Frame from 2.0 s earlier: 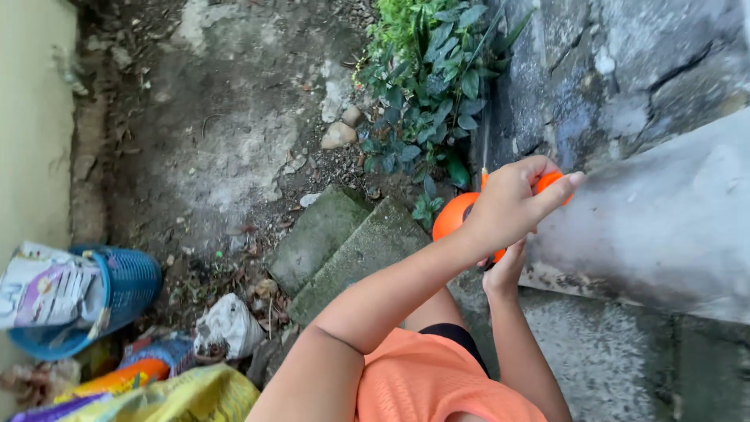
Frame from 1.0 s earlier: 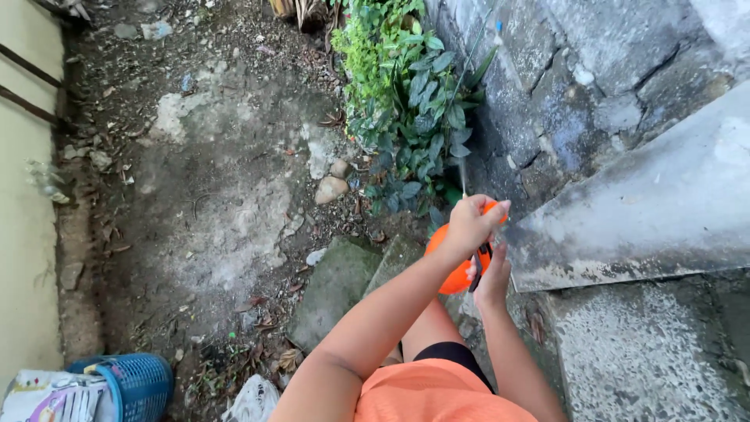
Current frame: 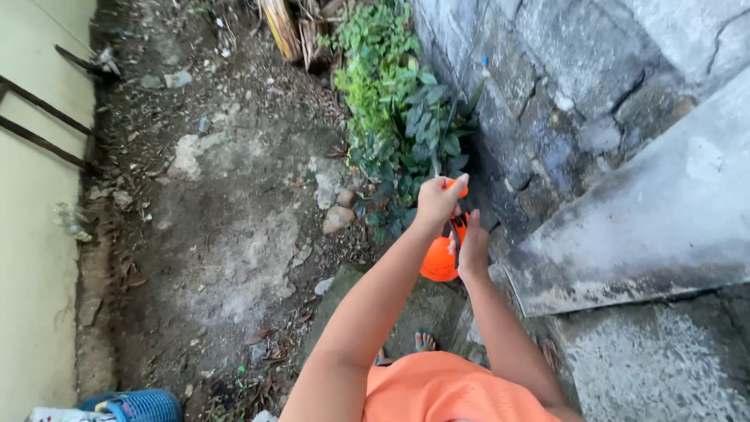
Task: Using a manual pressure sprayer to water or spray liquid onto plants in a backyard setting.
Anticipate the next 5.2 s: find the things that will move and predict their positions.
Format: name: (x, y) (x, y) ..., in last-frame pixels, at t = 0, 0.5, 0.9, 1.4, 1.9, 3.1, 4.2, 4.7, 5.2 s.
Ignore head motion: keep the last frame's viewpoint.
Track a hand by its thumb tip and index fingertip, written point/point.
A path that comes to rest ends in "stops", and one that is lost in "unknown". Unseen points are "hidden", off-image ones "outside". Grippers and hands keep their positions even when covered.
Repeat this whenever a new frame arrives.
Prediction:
orange hand-pump pressure sprayer: (444, 246) (438, 257) (442, 256) (434, 251) (418, 225) (422, 250) (368, 254) (369, 273) (365, 251)
left hand: (466, 177)/(461, 191) (471, 177)/(465, 193) (473, 182)/(465, 199) (474, 166)/(466, 184) (417, 221)/(428, 233) (434, 254)/(434, 254) (382, 258)/(382, 257) (377, 275)/(375, 274) (374, 256)/(374, 255)
right hand: (480, 218)/(455, 237) (484, 229)/(456, 246) (488, 224)/(458, 238) (481, 220)/(454, 234) (464, 217)/(434, 226) (440, 263)/(438, 279) (359, 154)/(379, 170) (353, 204)/(363, 216) (347, 163)/(358, 178)

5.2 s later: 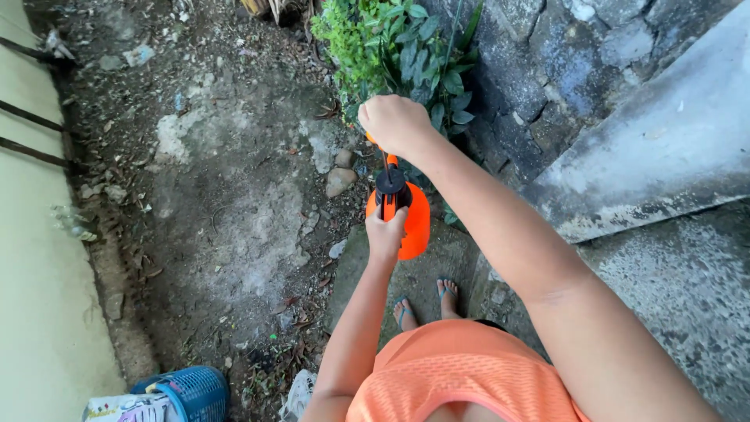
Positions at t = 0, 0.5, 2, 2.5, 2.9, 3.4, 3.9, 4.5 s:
orange hand-pump pressure sprayer: (395, 204) (397, 226) (372, 238) (346, 236) (355, 211) (394, 191) (388, 177) (322, 211)
left hand: (404, 208)/(402, 207) (405, 222)/(404, 221) (378, 241)/(378, 243) (358, 244)/(357, 241) (370, 224)/(366, 222) (424, 198)/(418, 195) (413, 190)/(410, 184) (328, 224)/(329, 221)
right hand: (365, 109)/(378, 125) (380, 163)/(385, 169) (341, 193)/(350, 202) (366, 234)/(372, 241) (358, 237)/(363, 233) (404, 213)/(411, 190) (392, 194)/(403, 175) (313, 227)/(325, 217)

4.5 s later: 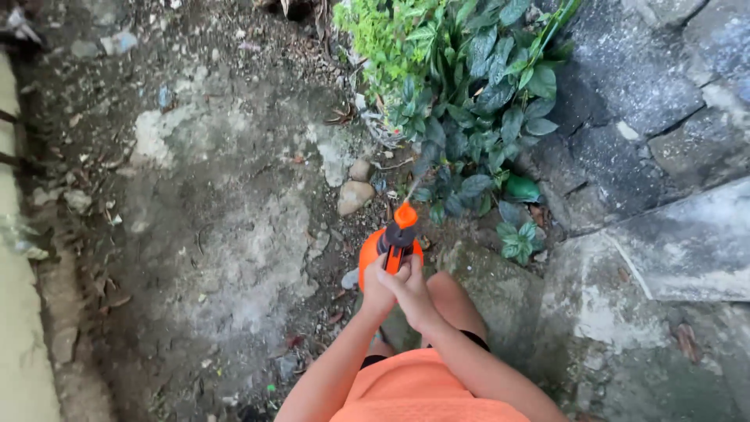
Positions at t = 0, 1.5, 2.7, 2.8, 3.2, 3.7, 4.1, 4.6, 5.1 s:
orange hand-pump pressure sprayer: (395, 244) (376, 169) (264, 153) (266, 158) (265, 188) (287, 233) (287, 249) (295, 230) (271, 203)
left hand: (406, 266)/(404, 260) (396, 185)/(392, 182) (254, 169)/(258, 168) (257, 175)/(261, 175) (260, 202)/(262, 203) (274, 247)/(276, 247) (277, 258)/(281, 259) (290, 239)/(293, 239) (267, 211)/(271, 212)
right hand: (382, 270)/(396, 253) (374, 178)/(389, 170) (241, 163)/(259, 163) (243, 168)/(261, 169) (239, 194)/(258, 193) (262, 235)/(278, 239) (263, 248)/(281, 252) (273, 228)/(289, 230) (250, 199)/(266, 203)

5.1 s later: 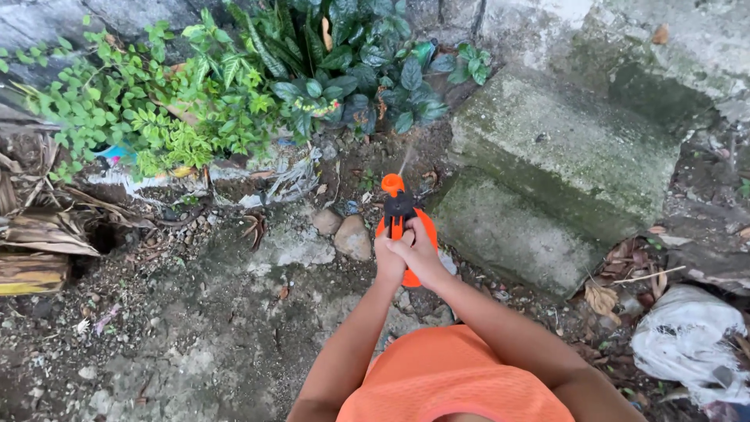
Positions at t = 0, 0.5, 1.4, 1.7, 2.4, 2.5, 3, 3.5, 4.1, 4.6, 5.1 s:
orange hand-pump pressure sprayer: (403, 220) (315, 261) (217, 273) (204, 234) (168, 210) (170, 219) (179, 247) (173, 262) (178, 246) (165, 228) (162, 241)
left hand: (410, 231)/(411, 230) (328, 267)/(329, 268) (235, 278)/(238, 276) (221, 242)/(224, 241) (182, 222)/(187, 222) (184, 230)/(188, 233) (189, 255)/(194, 253) (192, 252)/(196, 252) (192, 236)/(195, 239) (192, 227)/(193, 229) (178, 235)/(180, 240)
right hand: (391, 241)/(400, 228) (308, 286)/(316, 269) (224, 306)/(228, 281) (210, 265)/(215, 246) (166, 244)/(174, 224) (164, 250)/(174, 232) (168, 270)/(183, 251) (124, 232)/(141, 213) (152, 201)/(158, 197) (114, 175)/(125, 175) (126, 203)/(134, 198)

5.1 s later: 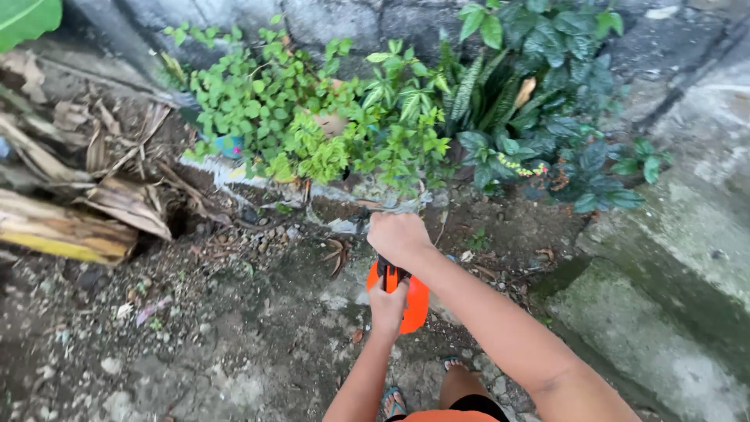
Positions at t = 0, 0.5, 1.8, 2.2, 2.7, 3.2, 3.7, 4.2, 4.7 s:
orange hand-pump pressure sprayer: (395, 284) (352, 282) (332, 318) (357, 310) (373, 285) (362, 287) (340, 309) (335, 316) (342, 316)
left hand: (404, 278)/(403, 284) (367, 285)/(367, 286) (344, 318)/(351, 325) (376, 313)/(380, 317) (388, 285)/(389, 283) (380, 280)/(381, 282) (361, 299)/(365, 304) (356, 300)/(360, 304) (366, 307)/(369, 312)
right hand: (380, 231)/(385, 227) (315, 216)/(330, 217) (301, 277)/(315, 280) (335, 276)/(352, 282) (352, 253)/(366, 260) (342, 248)/(354, 255) (313, 276)/(326, 280) (310, 277)/(327, 281) (317, 276)/(332, 280)

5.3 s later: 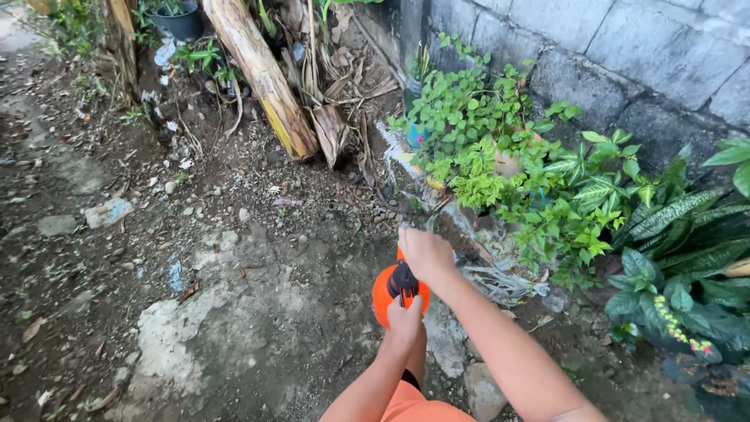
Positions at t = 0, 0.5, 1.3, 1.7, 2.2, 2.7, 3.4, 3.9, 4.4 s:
orange hand-pump pressure sprayer: (401, 288) (401, 285) (417, 286) (421, 296) (434, 296) (431, 300) (419, 309) (429, 318) (458, 312)
left hand: (419, 294)/(420, 300) (418, 296)/(418, 297) (428, 301)/(429, 306) (436, 307)/(435, 313) (441, 315)/(441, 317) (444, 314)/(444, 318) (430, 325)/(430, 329) (439, 333)/(438, 338) (468, 333)/(469, 333)
right hand: (402, 230)/(409, 240) (403, 230)/(410, 240) (421, 230)/(431, 246) (430, 248)/(433, 263) (440, 245)/(446, 260) (441, 254)/(445, 271) (426, 262)/(431, 278) (442, 281)/(446, 298) (475, 280)/(475, 301)

